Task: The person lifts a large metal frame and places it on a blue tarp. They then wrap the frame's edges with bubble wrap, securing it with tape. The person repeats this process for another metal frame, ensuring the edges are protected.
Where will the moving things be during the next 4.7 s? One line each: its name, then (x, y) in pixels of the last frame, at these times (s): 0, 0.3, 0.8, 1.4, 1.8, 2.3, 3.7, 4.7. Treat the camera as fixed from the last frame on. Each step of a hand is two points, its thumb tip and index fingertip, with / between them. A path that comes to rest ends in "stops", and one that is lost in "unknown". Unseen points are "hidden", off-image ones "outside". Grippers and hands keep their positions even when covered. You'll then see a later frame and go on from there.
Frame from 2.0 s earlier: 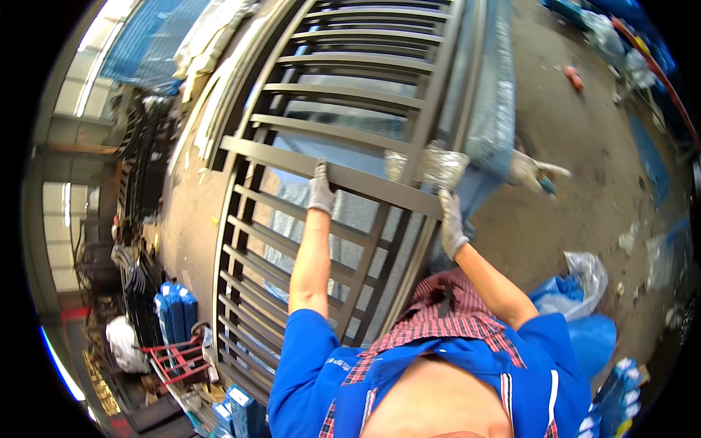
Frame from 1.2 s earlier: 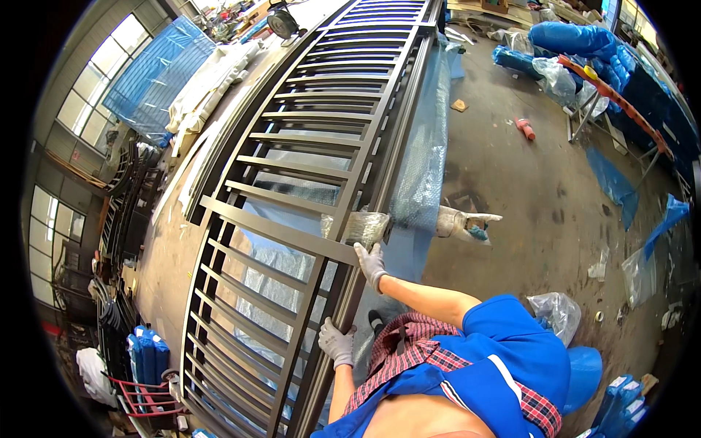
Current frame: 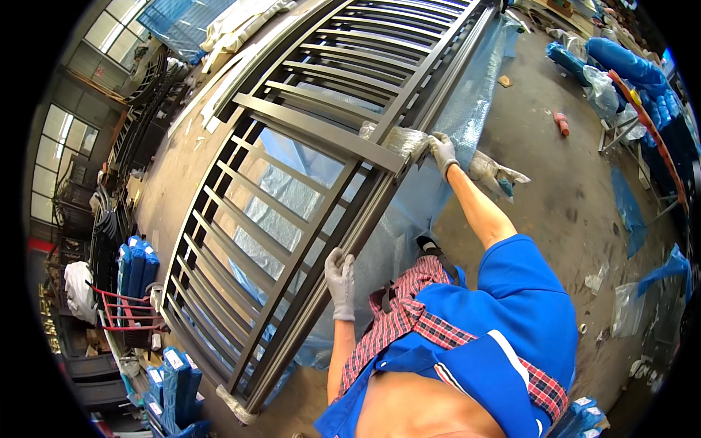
dark gray metal railing frame: (367, 44) (367, 44) (367, 44) (367, 44) (367, 44) (367, 44) (367, 44) (396, 82)
folded clear bubble wrap piece: (403, 141) (399, 145) (401, 145) (402, 144) (401, 143) (399, 145) (407, 155) (389, 161)
left hand: (350, 256)/(339, 249) (394, 196)/(379, 191) (395, 183)/(385, 189) (405, 179)/(395, 186) (404, 177)/(394, 185) (406, 177)/(396, 184) (395, 200)/(367, 179) (386, 199)/(374, 181)
right hand: (430, 135)/(431, 133) (417, 149)/(418, 144) (414, 147)/(416, 138) (416, 147)/(412, 141) (418, 152)/(411, 149) (423, 157)/(416, 157) (405, 167)/(408, 177) (391, 153)/(388, 150)

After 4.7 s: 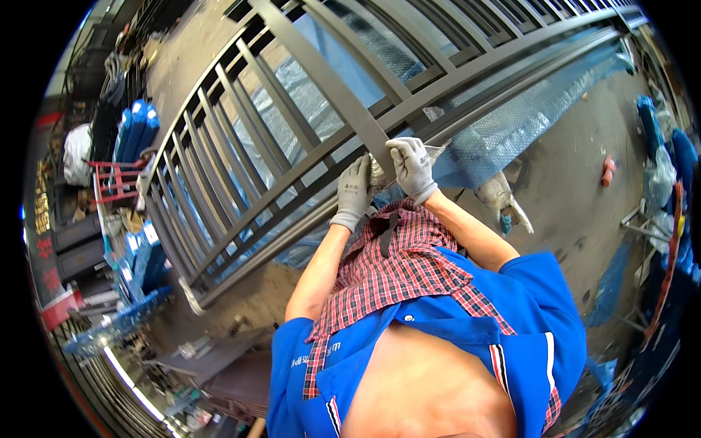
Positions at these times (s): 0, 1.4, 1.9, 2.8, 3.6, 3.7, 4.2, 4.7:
dark gray metal railing frame: (460, 38) outside outside stops
folded clear bubble wrap piece: (379, 173) (357, 181) (379, 178) (339, 214) hidden hidden hidden hidden
left hand: (373, 180)/(368, 157) (384, 191)/(385, 180) (406, 184)/(374, 152) (324, 297)/(320, 299) (339, 313)/(341, 312) (334, 314)/(337, 313) (293, 339)/(295, 336) (289, 341)/(292, 339)
right hand: (393, 149)/(392, 144) (383, 151)/(402, 130) (380, 147)/(403, 128) (318, 188)/(326, 163) (262, 325)/(259, 316) (256, 326)/(254, 316) (215, 320)/(214, 313) (197, 307)/(201, 303)

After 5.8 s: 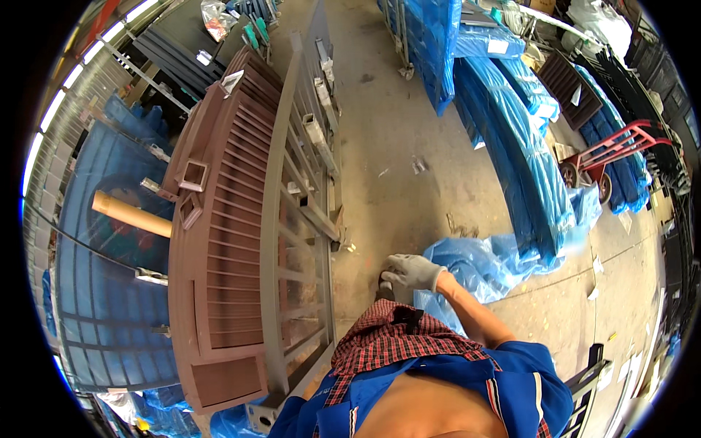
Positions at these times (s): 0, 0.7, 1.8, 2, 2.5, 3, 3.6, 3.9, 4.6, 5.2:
left hand: (346, 343)/(346, 341) (341, 186)/(341, 189) (384, 95)/(383, 97) (427, 102)/(427, 106) (467, 158)/(467, 161) (522, 214)/(520, 215) (570, 293)/(567, 294) (579, 295)/(577, 295) (622, 273)/(620, 273) (632, 306)/(631, 305)
right hand: (386, 275)/(386, 267) (475, 225)/(472, 231) (443, 192)/(438, 200) (422, 233)/(419, 231) (452, 269)/(448, 267) (476, 302)/(472, 299) (595, 360)/(591, 362) (594, 361)/(589, 362) (590, 378)/(584, 381) (619, 384)/(612, 387)

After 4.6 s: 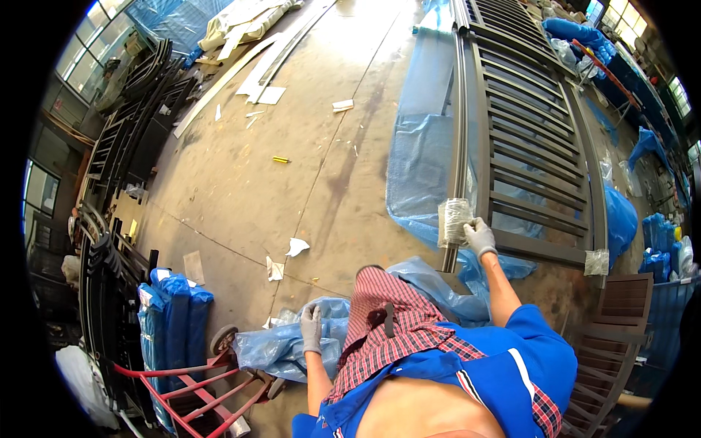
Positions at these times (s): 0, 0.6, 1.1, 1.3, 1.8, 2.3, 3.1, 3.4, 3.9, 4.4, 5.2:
left hand: (319, 307)/(317, 305) (306, 235)/(303, 234) (303, 167)/(303, 165) (372, 131)/(376, 126) (457, 244)/(476, 231) (459, 212)/(463, 188) (604, 270)/(609, 254) (603, 273)/(608, 257) (597, 259)/(597, 244) (596, 265)/(596, 248) (622, 176)/(619, 169)
right hand: (466, 225)/(471, 227) (408, 150)/(414, 153) (368, 191)/(375, 193) (380, 236)/(384, 242) (379, 291)/(378, 298) (447, 344)/(444, 348) (560, 336)/(555, 339) (578, 325)/(574, 327) (626, 274)/(624, 276) (615, 241)/(612, 242) (613, 211)/(613, 217)

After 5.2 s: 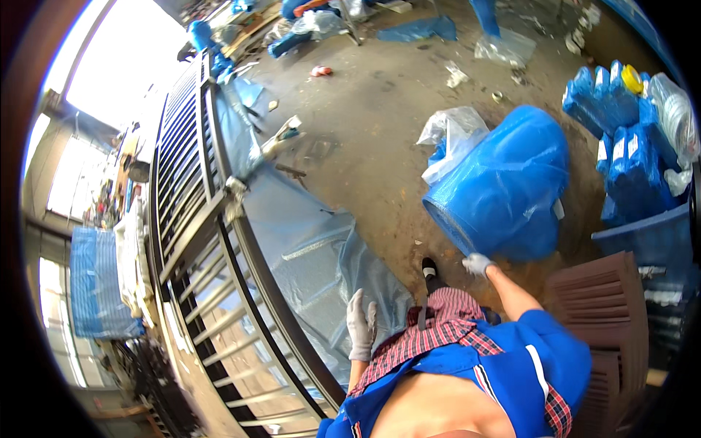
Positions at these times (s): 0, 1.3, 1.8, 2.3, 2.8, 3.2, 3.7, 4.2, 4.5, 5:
clear bubble wrap scrap: (456, 77) (456, 77) (456, 77) (456, 74) (409, 40) (384, 23) (329, 16) (262, 24) (244, 28) (229, 32)
left hand: (372, 304)/(360, 291) (389, 57)/(387, 58) (414, 61)/(413, 62) (413, 58)/(411, 60) (378, 76)/(378, 82) (340, 87)/(344, 91) (297, 63)/(299, 66) (276, 82)/(278, 84) (245, 68)/(246, 70) (210, 76)/(213, 81)
right hand: (461, 262)/(467, 270) (445, 93)/(444, 98) (464, 98)/(471, 106) (455, 97)/(458, 103) (431, 61)/(430, 61) (391, 39)/(394, 38) (342, 29)/(342, 28) (269, 35)/(270, 37) (252, 38)/(252, 40) (233, 46)/(233, 49)

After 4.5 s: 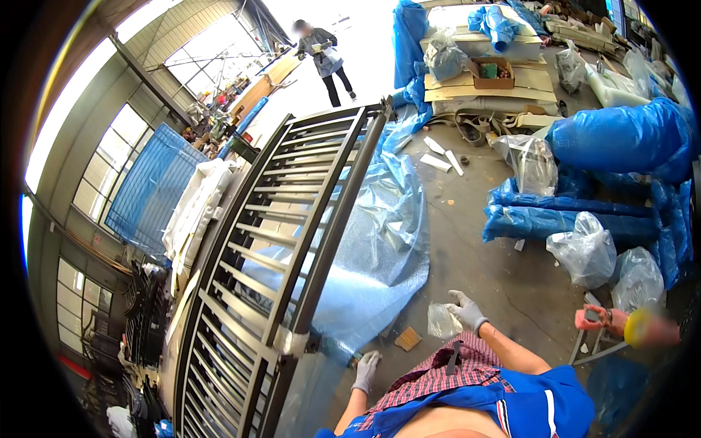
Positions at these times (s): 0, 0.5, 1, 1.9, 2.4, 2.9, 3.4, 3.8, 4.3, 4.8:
dark gray metal railing frame: (252, 279) (252, 279) (252, 279) (285, 173) (282, 168) (299, 161) (299, 188) (302, 167) (297, 168) (302, 165)
clear bubble wrap scrap: (442, 320) (417, 209) (387, 115) (331, 108) (331, 105) (331, 100) (384, 77) (386, 96) (380, 109) hidden
left hand: (375, 361)/(376, 357) (312, 269)/(318, 275) (297, 267)/(307, 279) (299, 233)/(302, 249) (298, 236)/(304, 240) (299, 230)/(305, 239) (298, 203)/(300, 216) (317, 173)/(310, 184) (330, 160)/(326, 172) (334, 163)/(330, 166)
right hand: (447, 308)/(446, 297) (409, 217)/(405, 220) (384, 123)/(388, 124) (330, 122)/(332, 118) (331, 118)/(333, 115) (332, 109)/(336, 109) (391, 74)/(393, 77) (391, 107)/(394, 110) (383, 125)/(383, 129) (384, 118)/(383, 122)

